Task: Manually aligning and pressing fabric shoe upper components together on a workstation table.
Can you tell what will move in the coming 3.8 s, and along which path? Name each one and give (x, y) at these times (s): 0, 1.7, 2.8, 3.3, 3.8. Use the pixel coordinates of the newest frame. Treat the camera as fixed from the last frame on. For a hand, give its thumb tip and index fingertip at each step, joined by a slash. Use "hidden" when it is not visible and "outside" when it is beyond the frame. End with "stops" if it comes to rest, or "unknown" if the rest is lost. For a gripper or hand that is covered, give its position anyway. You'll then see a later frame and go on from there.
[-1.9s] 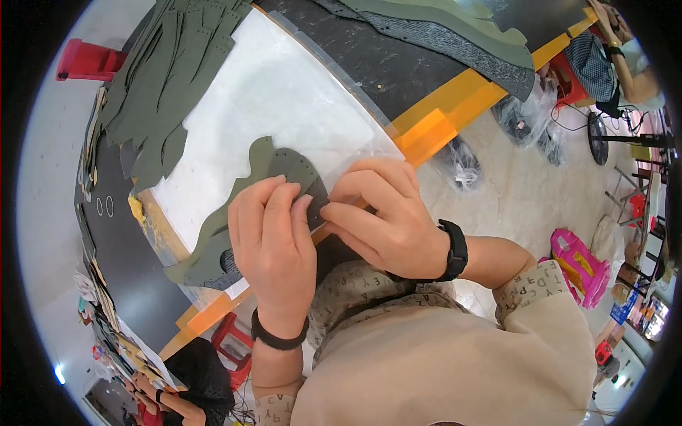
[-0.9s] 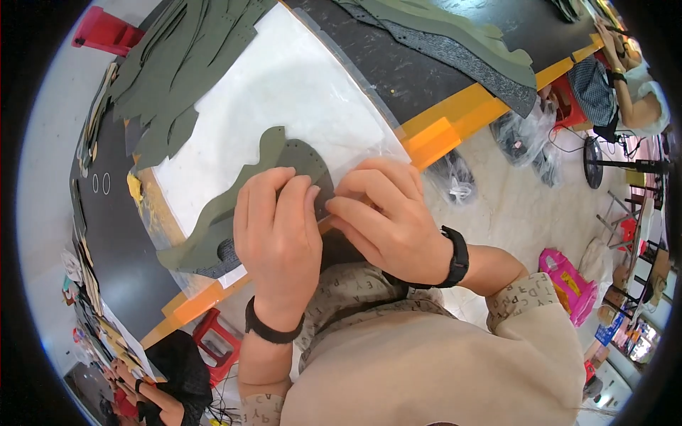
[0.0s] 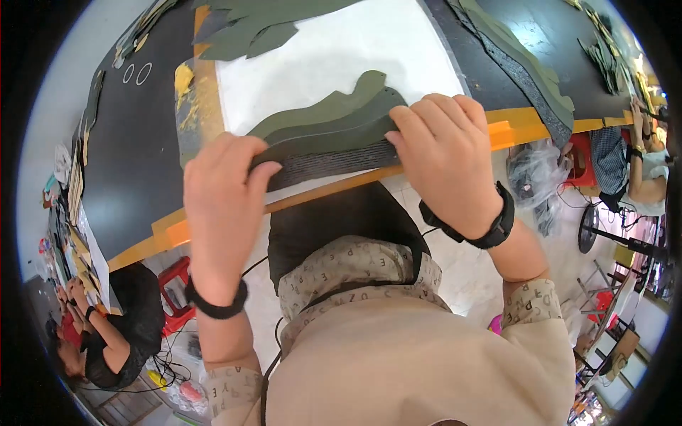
olive layered shoe upper with dark mesh: (320, 133) (297, 145) (303, 138) (288, 123) (241, 124)
left hand: (273, 169)/(264, 145) (232, 173)/(228, 159) (229, 173)/(201, 152) (185, 183)/(160, 161) (250, 138)/(216, 114)
right hand: (406, 135)/(412, 133) (409, 136)/(407, 118) (401, 114)/(398, 75) (407, 127)/(409, 66) (355, 159)/(357, 100)

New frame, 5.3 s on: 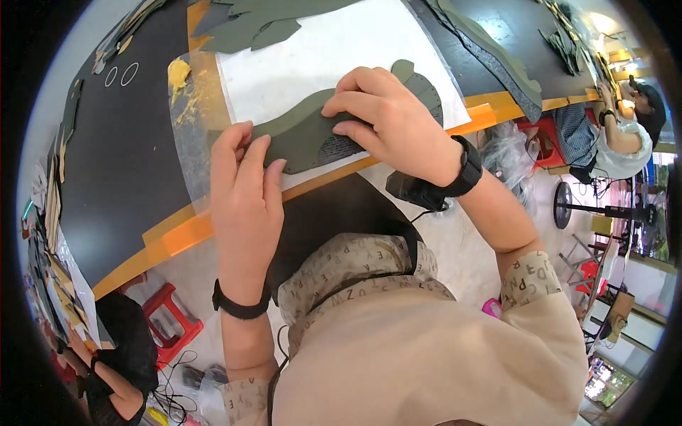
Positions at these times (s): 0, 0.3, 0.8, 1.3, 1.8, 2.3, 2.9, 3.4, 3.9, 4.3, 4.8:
olive layered shoe upper with dark mesh: (318, 130) (315, 129) (320, 129) (314, 129) (312, 130) (313, 130) (315, 130) (305, 122) (283, 119) (244, 116) (217, 170)
left hand: (271, 163)/(265, 137) (271, 164)/(265, 146) (267, 158)/(255, 137) (257, 148)/(257, 137) (259, 154)/(260, 148) (263, 154)/(264, 144) (252, 159)/(214, 137) (246, 147)/(181, 124) (201, 128)/(216, 116) (139, 169)/(152, 141) (169, 183)/(176, 151)
right hand: (343, 126)/(335, 111) (343, 128)/(337, 114) (339, 127)/(332, 111) (339, 124)/(331, 111) (341, 122)/(332, 111) (342, 123)/(333, 110) (340, 123)/(327, 98) (337, 119)/(327, 87) (328, 136)/(309, 92) (332, 122)/(328, 60) (321, 167)/(282, 136)

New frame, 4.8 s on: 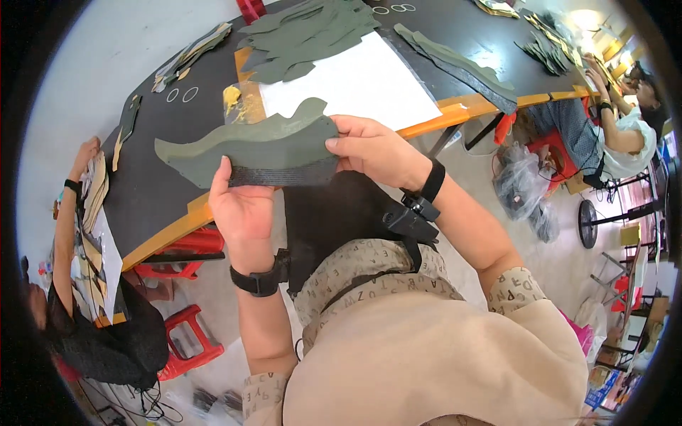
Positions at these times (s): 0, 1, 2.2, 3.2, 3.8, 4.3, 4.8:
olive layered shoe upper with dark mesh: (259, 149) (270, 175) (274, 221) (282, 210) (288, 208) stops
left hand: (223, 158)/(231, 140) (299, 240)/(290, 198) (245, 189)/(240, 180) (250, 179)/(246, 172) (265, 181)/(260, 172) (264, 183)/(258, 172) (270, 183)/(266, 173)
right hand: (327, 144)/(303, 128) (318, 123)/(300, 106) (269, 177)/(254, 162) (290, 180)/(286, 182) (285, 170)/(283, 159) (287, 172)/(284, 162) (285, 167)/(286, 154)

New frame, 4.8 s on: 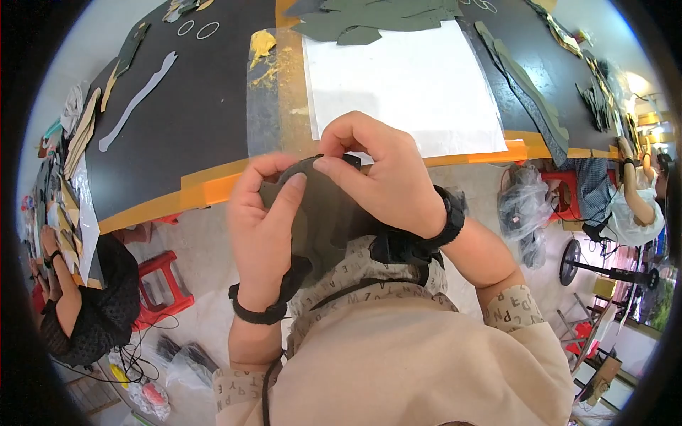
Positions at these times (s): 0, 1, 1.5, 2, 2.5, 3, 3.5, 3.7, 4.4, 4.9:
olive layered shoe upper with dark mesh: (320, 218) (323, 214) (323, 214) (323, 215) (327, 205) (332, 194) (163, 120) (123, 184) hidden hidden
olive shoe upper base with dark mesh: (529, 87) (529, 87) (529, 87) (529, 87) (529, 87) (529, 87) (529, 87) (529, 87) (529, 87) (508, 85)
olive shoe upper base with dark mesh: (524, 95) (524, 95) (524, 95) (524, 95) (524, 95) (524, 95) (524, 95) (524, 95) (524, 95) (507, 99)
left hand: (298, 178)/(295, 163) (289, 166)/(292, 157) (297, 169)/(300, 158) (298, 169)/(301, 159) (312, 146)/(306, 138) (326, 130)/(321, 123) (236, 253)/(170, 238) (163, 203)/(134, 202) (128, 150)/(118, 140) (132, 153)/(126, 143)
right hand: (324, 163)/(329, 148) (326, 162)/(327, 146) (325, 159)/(329, 145) (326, 158)/(333, 146) (331, 137)/(339, 122) (354, 121)/(371, 81) (311, 76)/(298, 61) (182, 169)/(178, 154) (460, 110)/(455, 103) (547, 133)/(555, 128)

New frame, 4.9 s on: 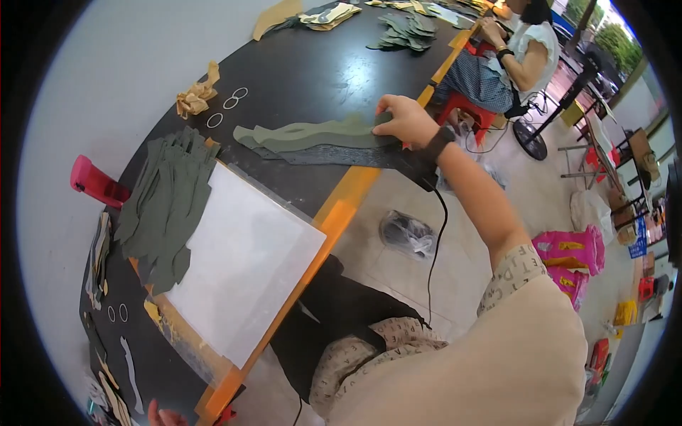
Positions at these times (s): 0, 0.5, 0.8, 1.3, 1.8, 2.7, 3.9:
olive shoe upper base with dark mesh: (314, 133) (252, 212) (217, 293) (241, 309) (259, 282) stops
olive shoe upper base with dark mesh: (322, 147) (279, 231) (233, 317) (295, 120) (301, 135) stops
wavy dark green fabric strip: hidden hidden hidden hidden hidden (265, 342) (259, 303)
left hand: (160, 414)/(152, 408) (185, 322)/(192, 293) (189, 366)/(191, 351) (207, 368)/(213, 355) (234, 357)/(256, 344) (300, 340)/(275, 325) (281, 303)/(266, 295)
right hand: (375, 131)/(379, 115) (369, 162)/(366, 147) (291, 248)/(289, 236) (348, 103)/(341, 95) (215, 191)/(214, 175) (311, 269)/(303, 256) (300, 243)/(292, 232)

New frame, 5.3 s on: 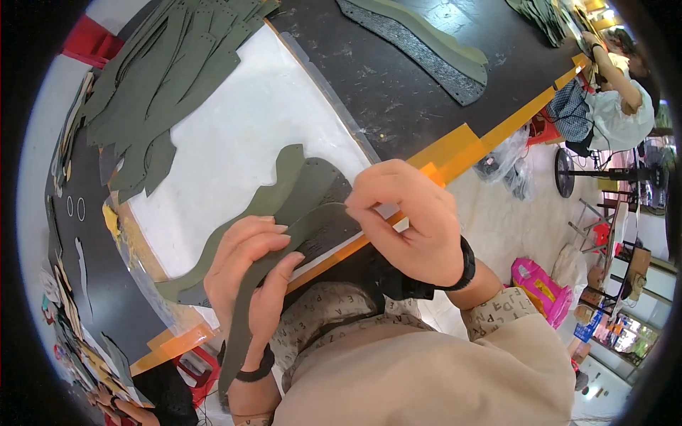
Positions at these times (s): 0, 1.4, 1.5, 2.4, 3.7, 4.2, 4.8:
olive shoe upper base with dark mesh: (266, 208) (266, 208) (266, 208) (266, 208) (266, 208) (266, 208) (251, 208)
wavy dark green fabric strip: (261, 266) (260, 258) (259, 261) (262, 255) (238, 229) (240, 226) (236, 244)
left hand: (293, 258)/(278, 243) (290, 247)/(276, 234) (293, 248)/(278, 235) (287, 247)/(274, 237) (209, 256)/(202, 225) (186, 268)/(169, 243) (201, 283)/(191, 271)
right hand: (360, 206)/(358, 195) (344, 167)/(345, 151) (345, 168)/(347, 154) (342, 172)/(338, 151) (335, 156)/(326, 132) (358, 138)/(340, 124) (237, 234)/(225, 229)

